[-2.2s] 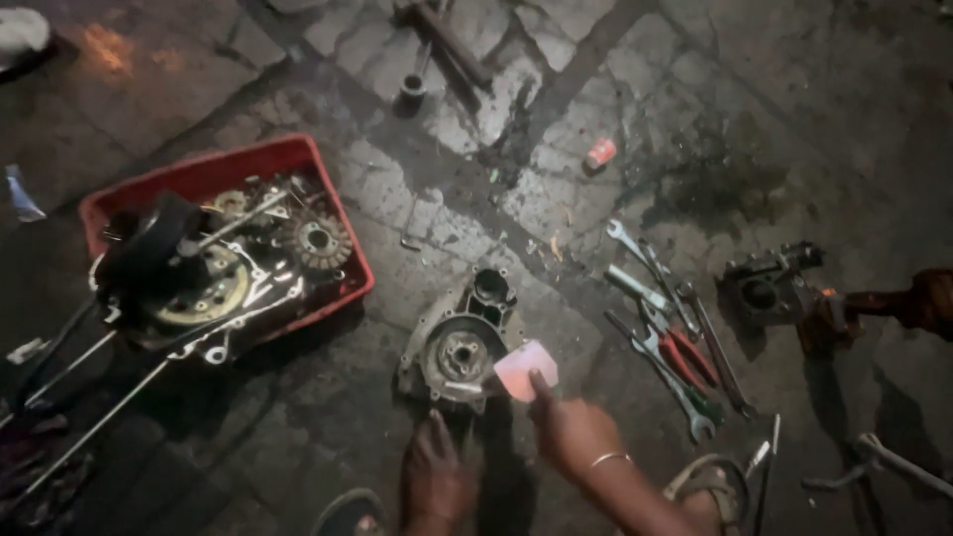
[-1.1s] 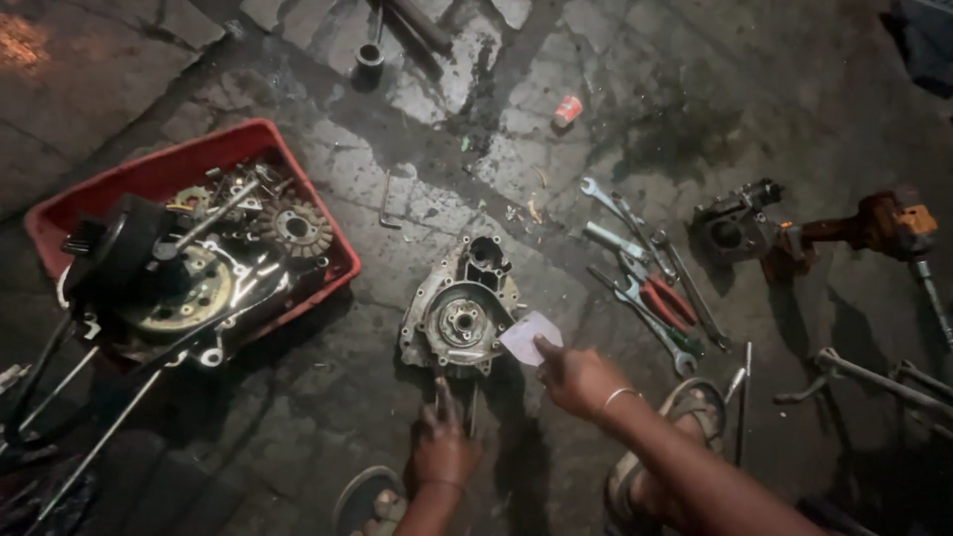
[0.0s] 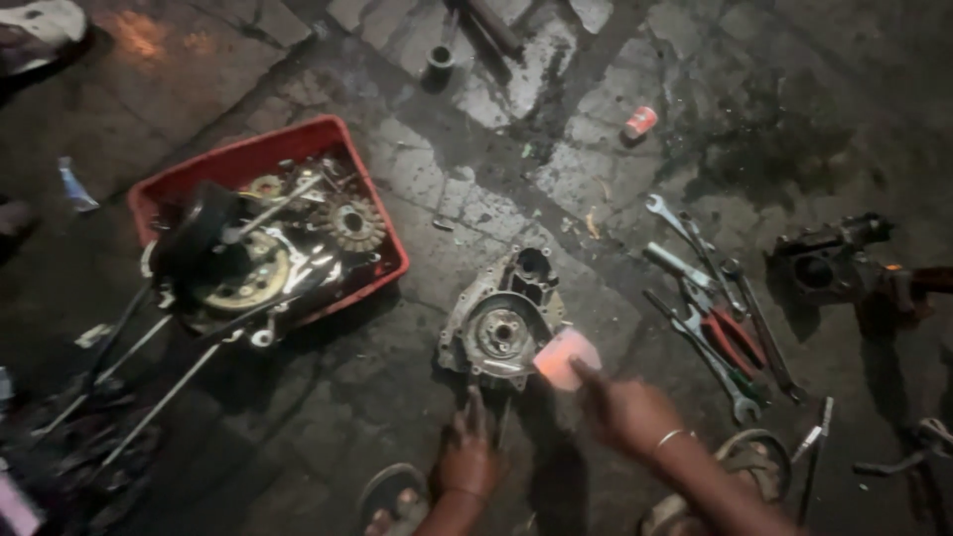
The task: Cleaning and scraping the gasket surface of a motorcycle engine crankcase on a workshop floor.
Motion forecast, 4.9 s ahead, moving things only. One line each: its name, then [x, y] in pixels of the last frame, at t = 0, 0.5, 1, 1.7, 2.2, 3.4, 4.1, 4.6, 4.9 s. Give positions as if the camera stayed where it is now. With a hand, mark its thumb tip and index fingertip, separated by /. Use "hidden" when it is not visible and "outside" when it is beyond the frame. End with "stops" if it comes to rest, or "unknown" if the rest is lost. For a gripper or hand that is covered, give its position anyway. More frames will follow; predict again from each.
wide scraper with green handle: [573, 365] [521, 353] [510, 376] [493, 366] [506, 362] [499, 339] [500, 337] [510, 336] [503, 345]
left hand: [501, 448]/[467, 385] [512, 453]/[474, 392] [498, 451]/[472, 399] [501, 441]/[488, 413] [507, 448]/[501, 403] [510, 439]/[483, 395] [490, 455]/[476, 433] [516, 440]/[481, 395] [515, 440]/[488, 391]
right hand: [583, 402]/[572, 360] [549, 406]/[530, 338] [537, 410]/[521, 379] [490, 385]/[500, 357] [514, 393]/[525, 394] [498, 355]/[513, 361] [500, 359]/[518, 369] [510, 359]/[530, 361] [519, 360]/[532, 361]

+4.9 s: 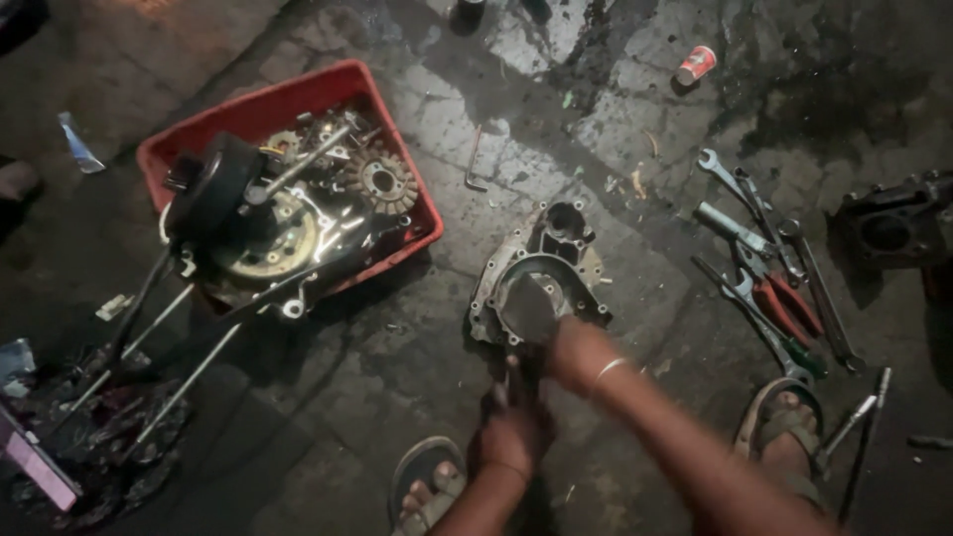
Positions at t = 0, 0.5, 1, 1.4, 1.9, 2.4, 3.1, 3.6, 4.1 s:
wide scraper with green handle: [536, 316] [534, 313] [534, 307] [540, 318] [530, 320] [521, 319] [552, 327] [737, 349] [735, 390]
left hand: [547, 412]/[520, 363] [546, 418]/[517, 363] [543, 419]/[508, 364] [548, 419]/[511, 365] [549, 421]/[515, 361] [542, 418]/[531, 375] [538, 417]/[514, 364] [563, 429]/[507, 360] [539, 431]/[491, 368]
right hand: [553, 331]/[567, 332] [555, 356]/[559, 353] [537, 338]/[554, 342] [549, 341]/[564, 343] [551, 369]/[564, 325] [553, 367]/[555, 322] [590, 355]/[581, 328] [892, 427]/[842, 370] [787, 454]/[787, 410]

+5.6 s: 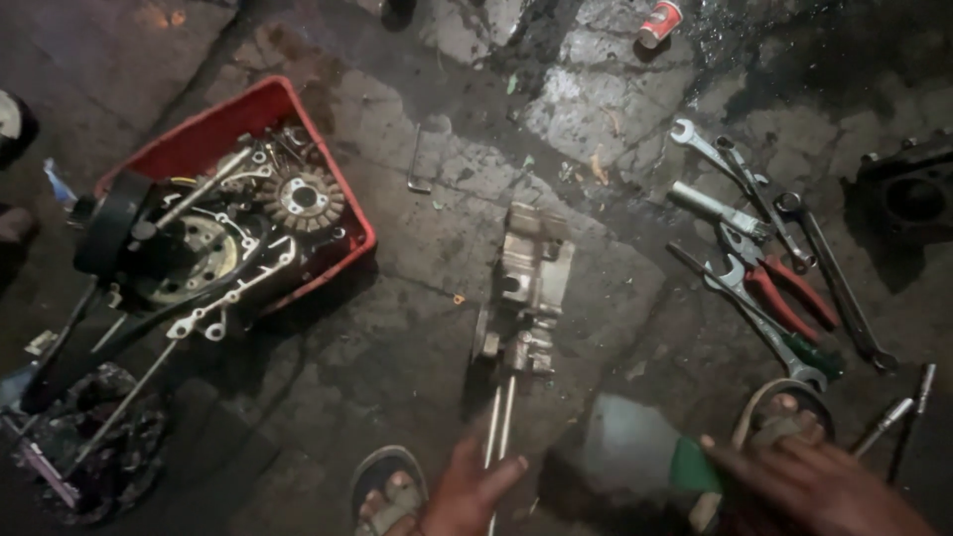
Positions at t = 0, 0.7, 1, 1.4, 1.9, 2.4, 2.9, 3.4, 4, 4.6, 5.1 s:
metal crankcase half with two long studs: [524, 295] [536, 317] [533, 315] [533, 316] [530, 308] [522, 311] [527, 320] [514, 310] [543, 385] [480, 430] [479, 419]
wide scraper with green handle: [663, 454] [616, 449] [608, 435] [600, 437] [614, 440] [603, 430] [603, 431] [593, 419] [641, 506] hidden outside
left hand: [518, 462]/[507, 411] [538, 491]/[489, 395] [536, 495]/[484, 398] [531, 491]/[492, 395] [526, 482]/[491, 409] [525, 500]/[498, 421] [527, 504]/[513, 452] [513, 498]/[494, 433] [486, 465]/[468, 411] [415, 469]/[420, 394] [415, 456]/[448, 383]
right hand: [762, 524]/[728, 442] [722, 517]/[672, 462] [709, 499]/[663, 446] [663, 501]/[629, 447] [702, 504]/[657, 450] [694, 488]/[648, 442] [677, 496]/[630, 438] [672, 480]/[622, 428] outside/[685, 528] unknown

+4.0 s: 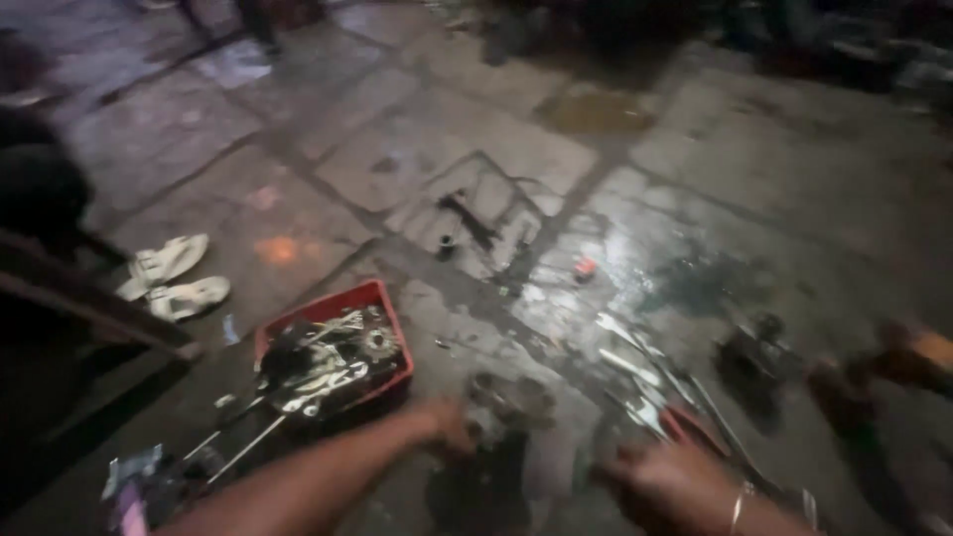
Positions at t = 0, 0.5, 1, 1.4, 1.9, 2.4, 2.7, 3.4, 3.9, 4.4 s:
metal crankcase half with two long studs: [506, 406] [454, 415] [448, 401] [460, 382] [459, 390] [466, 392] [457, 386] [455, 379] [451, 370] [431, 368]
wide scraper with green handle: [566, 466] [637, 406] [556, 336] [516, 350] [515, 344] [544, 407] [478, 416] [445, 413] [485, 397] [475, 394]
left hand: [463, 462]/[453, 432] [411, 418]/[419, 379] [412, 416]/[436, 373] [421, 374]/[424, 362] [407, 404]/[422, 378] [414, 403]/[419, 383] [403, 433]/[405, 403] [405, 416]/[403, 404] [424, 392]/[424, 388] [414, 392]/[416, 391]
right hand: [624, 497]/[596, 480] [706, 511]/[697, 452] [597, 401]/[604, 350] [547, 396]/[554, 354] [551, 382]/[554, 351] [593, 463]/[581, 424] [489, 450]/[490, 424] [462, 467]/[461, 426] [499, 460]/[496, 411] [486, 453]/[486, 412]

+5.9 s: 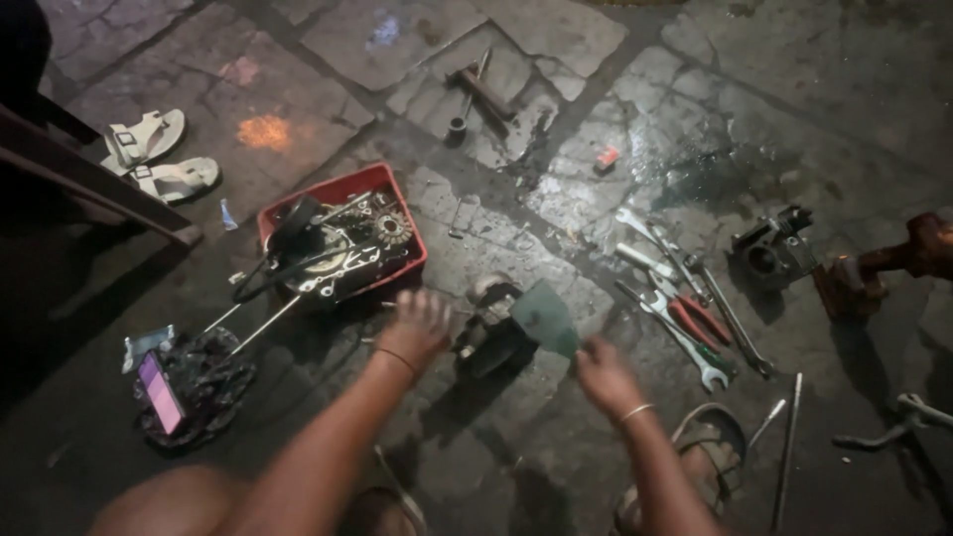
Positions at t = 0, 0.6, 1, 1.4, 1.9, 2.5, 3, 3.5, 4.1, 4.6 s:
metal crankcase half with two long studs: [491, 323] [518, 352] [507, 339] [517, 325] [514, 330] [507, 337] [503, 334] stops
wide scraper with green handle: [551, 323] [691, 320] [579, 286] [567, 288] [563, 318] [563, 330] [564, 317] [547, 307] [567, 322] [556, 348]
left hand: [435, 329]/[444, 301] [425, 307]/[456, 279] [473, 281]/[484, 273] [479, 296]/[432, 274] [540, 358]/[481, 303] [534, 364]/[485, 309] stops
right hand: [580, 352]/[586, 343] [734, 350]/[728, 322] [602, 309]/[590, 275] [594, 299]/[582, 283] [593, 344]/[579, 308] [601, 365]/[578, 338] [599, 340]/[578, 330] [584, 300]/[566, 303] [586, 331]/[573, 316] [577, 351]/[562, 346]

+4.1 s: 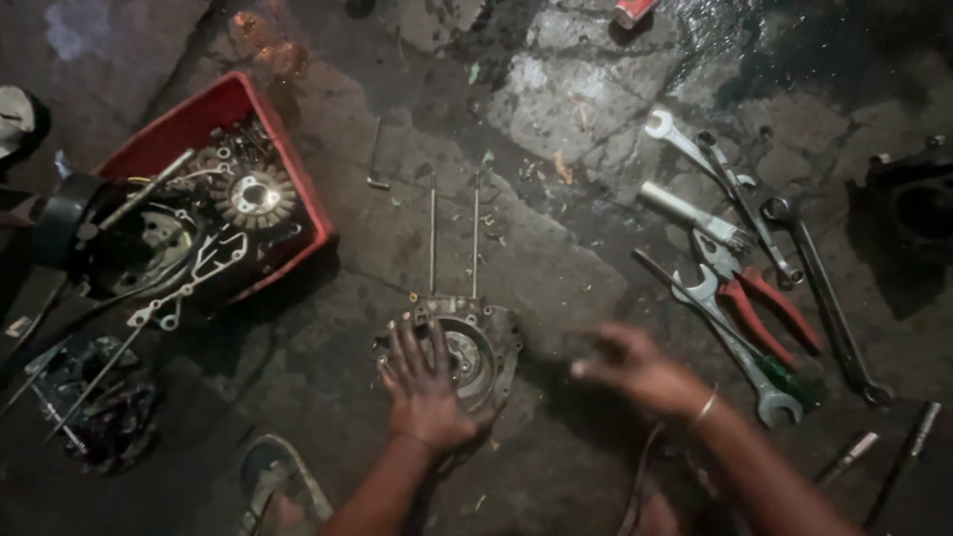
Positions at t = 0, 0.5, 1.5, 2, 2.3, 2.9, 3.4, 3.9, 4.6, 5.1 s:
wide scraper with green handle: [551, 345] [534, 378] [537, 332] [525, 327] [527, 315] [545, 331] [530, 316] [532, 328] [526, 316] [519, 306]
right hand: [576, 371]/[564, 328] [563, 393]/[547, 367] [582, 394]/[552, 346] [580, 386]/[537, 341] [593, 365]/[543, 326] [595, 395]/[555, 337] [590, 359]/[543, 327] [578, 385]/[544, 337] [577, 373]/[538, 328] [567, 364]/[531, 317]

